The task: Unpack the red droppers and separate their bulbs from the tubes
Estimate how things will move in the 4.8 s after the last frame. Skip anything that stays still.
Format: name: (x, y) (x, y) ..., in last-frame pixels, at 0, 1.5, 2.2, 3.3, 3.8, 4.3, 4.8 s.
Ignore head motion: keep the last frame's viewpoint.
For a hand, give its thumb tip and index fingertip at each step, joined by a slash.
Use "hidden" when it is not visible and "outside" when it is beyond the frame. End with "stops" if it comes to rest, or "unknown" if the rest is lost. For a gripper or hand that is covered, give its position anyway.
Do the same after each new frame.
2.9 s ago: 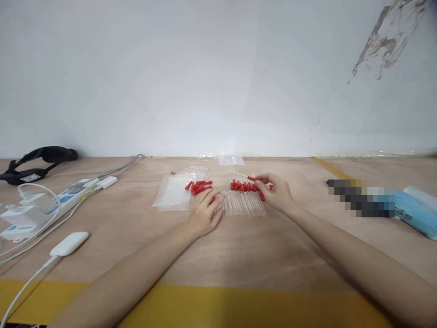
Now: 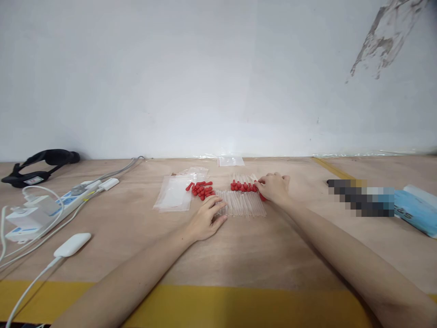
red dropper bulb: (259, 185) (262, 194) (280, 181) hidden hidden hidden hidden
clear dropper tube: hidden (221, 199) (249, 200) hidden hidden hidden hidden
red dropper bulb: hidden hidden hidden hidden hidden (262, 179) (244, 220)
clear dropper tube: hidden hidden hidden hidden hidden (254, 169) (237, 216)
left hand: (226, 216)/(230, 204) (211, 203)/(216, 198) (253, 209)/(249, 202) (228, 214)/(230, 205) (228, 214)/(230, 206) (228, 214)/(229, 205) (234, 220)/(238, 217)
right hand: (257, 182)/(260, 186) (263, 194)/(264, 189) (282, 182)/(285, 180) (261, 183)/(266, 184) (259, 180)/(265, 181) (255, 174)/(260, 178) (245, 222)/(243, 221)

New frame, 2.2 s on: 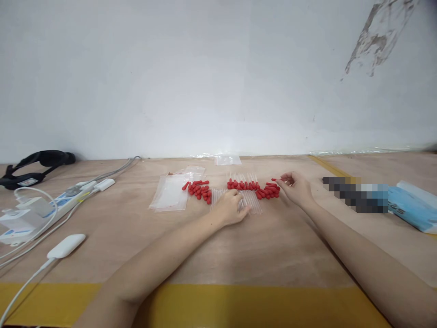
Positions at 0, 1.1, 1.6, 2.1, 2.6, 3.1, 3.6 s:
red dropper bulb: hidden hidden hidden (258, 178) (239, 219) (242, 222) (251, 213)
clear dropper tube: hidden hidden hidden (250, 168) (232, 215) (234, 219) (232, 213)
left hand: (249, 208)/(245, 201) (224, 213)/(225, 204) (224, 213)/(226, 205) (224, 213)/(225, 204) (229, 219)/(234, 216) (230, 220)/(229, 220) (222, 213)/(223, 213)
right hand: (277, 180)/(281, 178) (257, 181)/(263, 183) (255, 179)/(261, 179) (251, 173)/(256, 177) (240, 221)/(239, 219) (243, 222)/(239, 219) (256, 212)/(250, 209)

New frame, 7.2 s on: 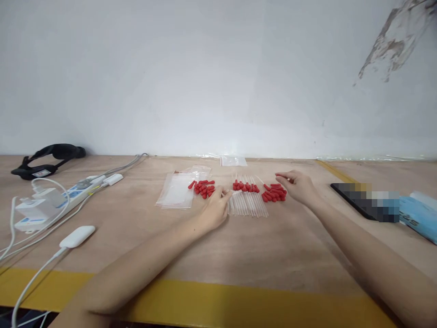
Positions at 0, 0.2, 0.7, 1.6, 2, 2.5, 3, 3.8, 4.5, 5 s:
clear dropper tube: (234, 193) (253, 191) (260, 203) hidden hidden hidden hidden hidden hidden hidden
red dropper bulb: hidden hidden hidden (264, 179) (249, 218) (247, 222) (248, 222) (278, 174) (274, 177) hidden
clear dropper tube: hidden hidden hidden (258, 170) (240, 214) (239, 219) (239, 221) (260, 195) (264, 205) hidden
left hand: (228, 200)/(235, 194) (248, 197)/(254, 194) (272, 214)/(261, 210) (229, 207)/(230, 203) (237, 215)/(244, 211) (239, 221)/(235, 220) (236, 222)/(232, 228) (257, 198)/(261, 198) (273, 220)/(269, 207) (232, 217)/(234, 212)
right hand: (278, 179)/(275, 177) (281, 176)/(280, 174) (276, 180)/(276, 183) (262, 178)/(264, 180) (250, 219)/(247, 217) (249, 225)/(244, 222) (254, 223)/(246, 219) (279, 174)/(281, 175) (272, 176)/(273, 179) (255, 185)/(258, 185)

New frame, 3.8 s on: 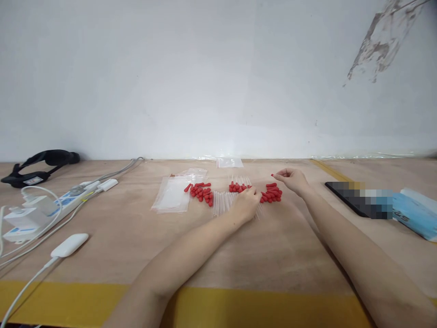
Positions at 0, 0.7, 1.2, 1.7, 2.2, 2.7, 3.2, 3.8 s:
clear dropper tube: (256, 196) (260, 206) hidden hidden hidden hidden hidden hidden
red dropper bulb: hidden hidden (253, 188) (248, 200) (242, 219) (241, 227) (242, 227) (277, 181)
clear dropper tube: hidden hidden hidden hidden (234, 216) (235, 225) (235, 226) (224, 196)
left hand: (254, 200)/(257, 199) (269, 221)/(265, 208) (228, 220)/(230, 214) (226, 218)/(230, 214) (231, 223)/(240, 219) (232, 226)/(230, 227) (232, 228)/(232, 227) (222, 203)/(229, 198)
right hand: (274, 175)/(277, 175) (268, 177)/(269, 179) (252, 186)/(254, 186) unknown

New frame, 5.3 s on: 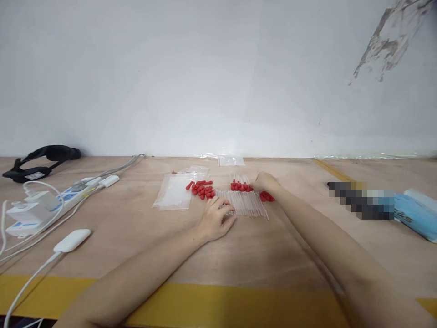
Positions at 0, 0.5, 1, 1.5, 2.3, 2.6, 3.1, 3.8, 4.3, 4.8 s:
red dropper bulb: (251, 187) (254, 174) (246, 214) (242, 224) (266, 194) (274, 179) (272, 185) hidden hidden hidden
clear dropper tube: hidden (247, 164) (237, 211) (236, 222) (227, 203) (246, 191) (261, 204) hidden hidden hidden
red dropper bulb: hidden hidden hidden hidden hidden hidden hidden hidden (246, 186) (247, 199)
left hand: (235, 217)/(235, 211) (233, 215)/(234, 210) (233, 213)/(239, 212) (232, 225)/(233, 224) (221, 207)/(223, 206) (241, 199)/(247, 197) (271, 217)/(260, 208) (239, 220)/(239, 209) (224, 214)/(226, 209) (224, 213)/(228, 202)
right hand: (253, 187)/(257, 190) (254, 177)/(257, 180) (249, 217)/(245, 214) (244, 228)/(240, 225) (272, 198)/(267, 193) (277, 182)/(274, 178) (272, 188)/(273, 189) (258, 180)/(259, 184) (248, 185)/(249, 187) (246, 196)/(244, 191)

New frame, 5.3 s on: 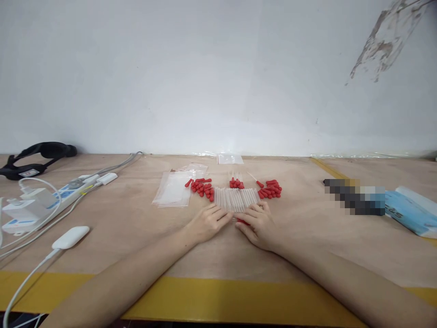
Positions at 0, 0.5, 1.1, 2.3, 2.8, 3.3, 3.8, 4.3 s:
red dropper bulb: (240, 220) (240, 221) (272, 170) hidden hidden hidden hidden hidden
clear dropper tube: (232, 216) (232, 219) (237, 190) hidden hidden hidden hidden hidden
red dropper bulb: (260, 184) (260, 184) (260, 184) (260, 184) (256, 185) (238, 209) (238, 219) (259, 194)
clear dropper tube: (253, 177) (253, 177) (253, 177) (253, 177) (250, 177) (230, 208) (230, 218) (220, 196)
left hand: (228, 220)/(233, 216) (225, 220)/(224, 220) (231, 194)/(237, 193) (216, 204)/(218, 201) (216, 205)/(217, 203) (222, 212)/(228, 205) (225, 220)/(223, 221) (211, 200)/(213, 199)
right hand: (240, 223)/(235, 219) (244, 220)/(242, 219) (275, 173)/(273, 166) (275, 170)/(278, 175) (253, 183)/(258, 182) (240, 211)/(238, 210) (241, 223)/(236, 219) (259, 199)/(254, 195)

